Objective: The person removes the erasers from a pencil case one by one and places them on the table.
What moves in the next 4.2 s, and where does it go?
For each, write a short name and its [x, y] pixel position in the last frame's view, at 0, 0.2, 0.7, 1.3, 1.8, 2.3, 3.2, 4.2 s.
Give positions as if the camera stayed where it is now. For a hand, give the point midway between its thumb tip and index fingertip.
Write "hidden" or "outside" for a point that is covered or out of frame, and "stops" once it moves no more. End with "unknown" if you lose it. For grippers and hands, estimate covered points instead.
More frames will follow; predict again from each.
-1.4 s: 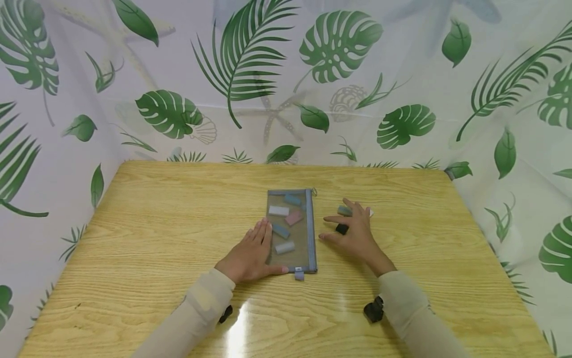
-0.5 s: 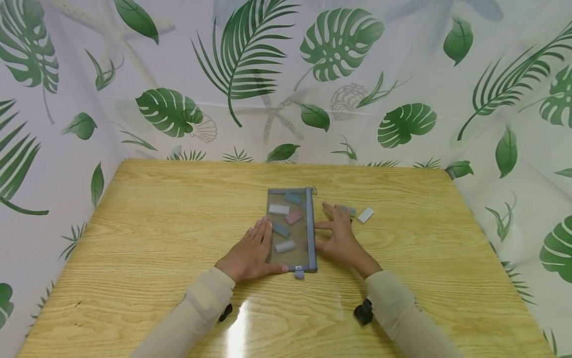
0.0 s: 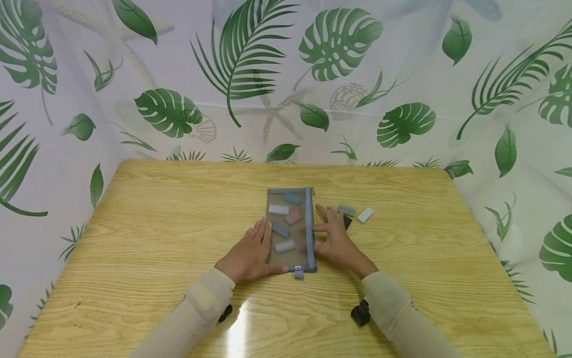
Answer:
off-white eraser: [284, 247] [284, 247] [284, 247] [284, 247] [284, 247] [284, 247] [287, 246] [301, 241]
right hand: [317, 233] [310, 236] [306, 239] [312, 239] [310, 238] [308, 238] [308, 240] [319, 233]

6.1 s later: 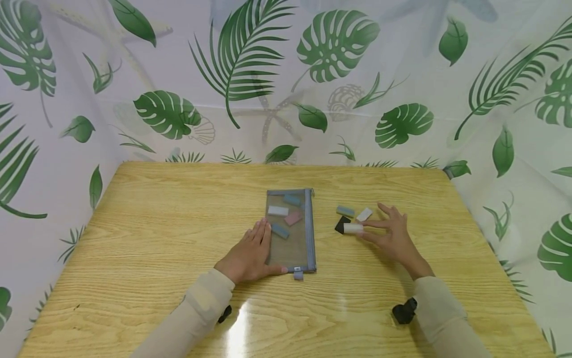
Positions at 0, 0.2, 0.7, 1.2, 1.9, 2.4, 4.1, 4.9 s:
right hand: [363, 225] [365, 226] [370, 227] [371, 229] [371, 229] [371, 229] [354, 220] [328, 222]

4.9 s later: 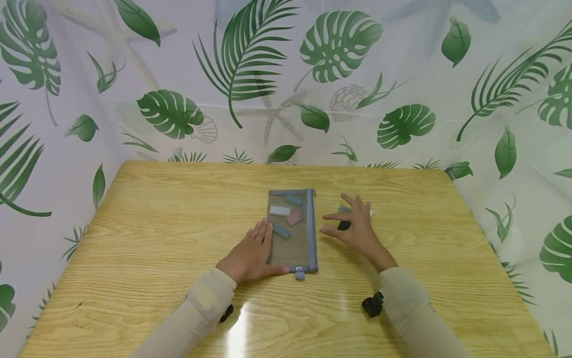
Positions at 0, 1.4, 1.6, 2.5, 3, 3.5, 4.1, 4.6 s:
right hand: [329, 222] [315, 227] [310, 229] [315, 228] [300, 229] stops

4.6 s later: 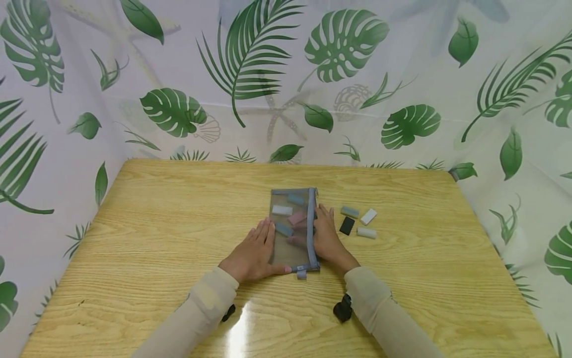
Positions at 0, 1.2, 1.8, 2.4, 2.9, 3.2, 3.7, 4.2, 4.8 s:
long blue eraser: [283, 230] [286, 229] [294, 229] [304, 230] [313, 229] [320, 228] [328, 228] [336, 229] [342, 234]
right hand: [300, 227] [307, 228] [311, 229] [323, 227] [327, 228] [332, 227] [340, 228] [348, 229] [354, 234]

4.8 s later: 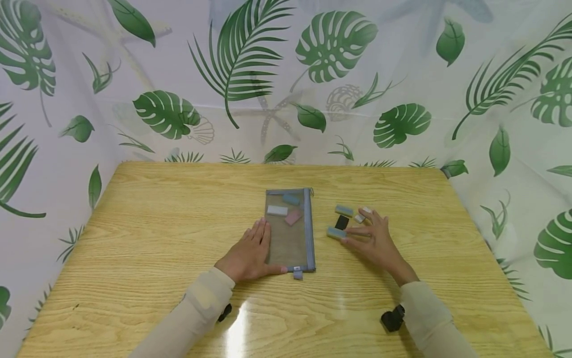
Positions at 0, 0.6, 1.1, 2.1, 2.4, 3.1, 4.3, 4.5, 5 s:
right hand: [348, 232] [350, 235] [351, 235] [351, 236] [351, 235] [342, 224] [319, 218] stops

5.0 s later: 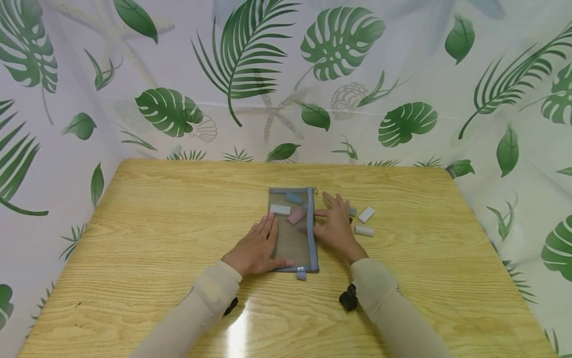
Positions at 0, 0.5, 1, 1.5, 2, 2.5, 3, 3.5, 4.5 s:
pink eraser: [296, 216] [296, 216] [296, 216] [296, 216] [297, 217] [298, 218] [301, 218] [309, 218] [337, 212]
right hand: [320, 217] [322, 217] [322, 216] [322, 216] [323, 218] [323, 217] [320, 216] [321, 218] [345, 212]

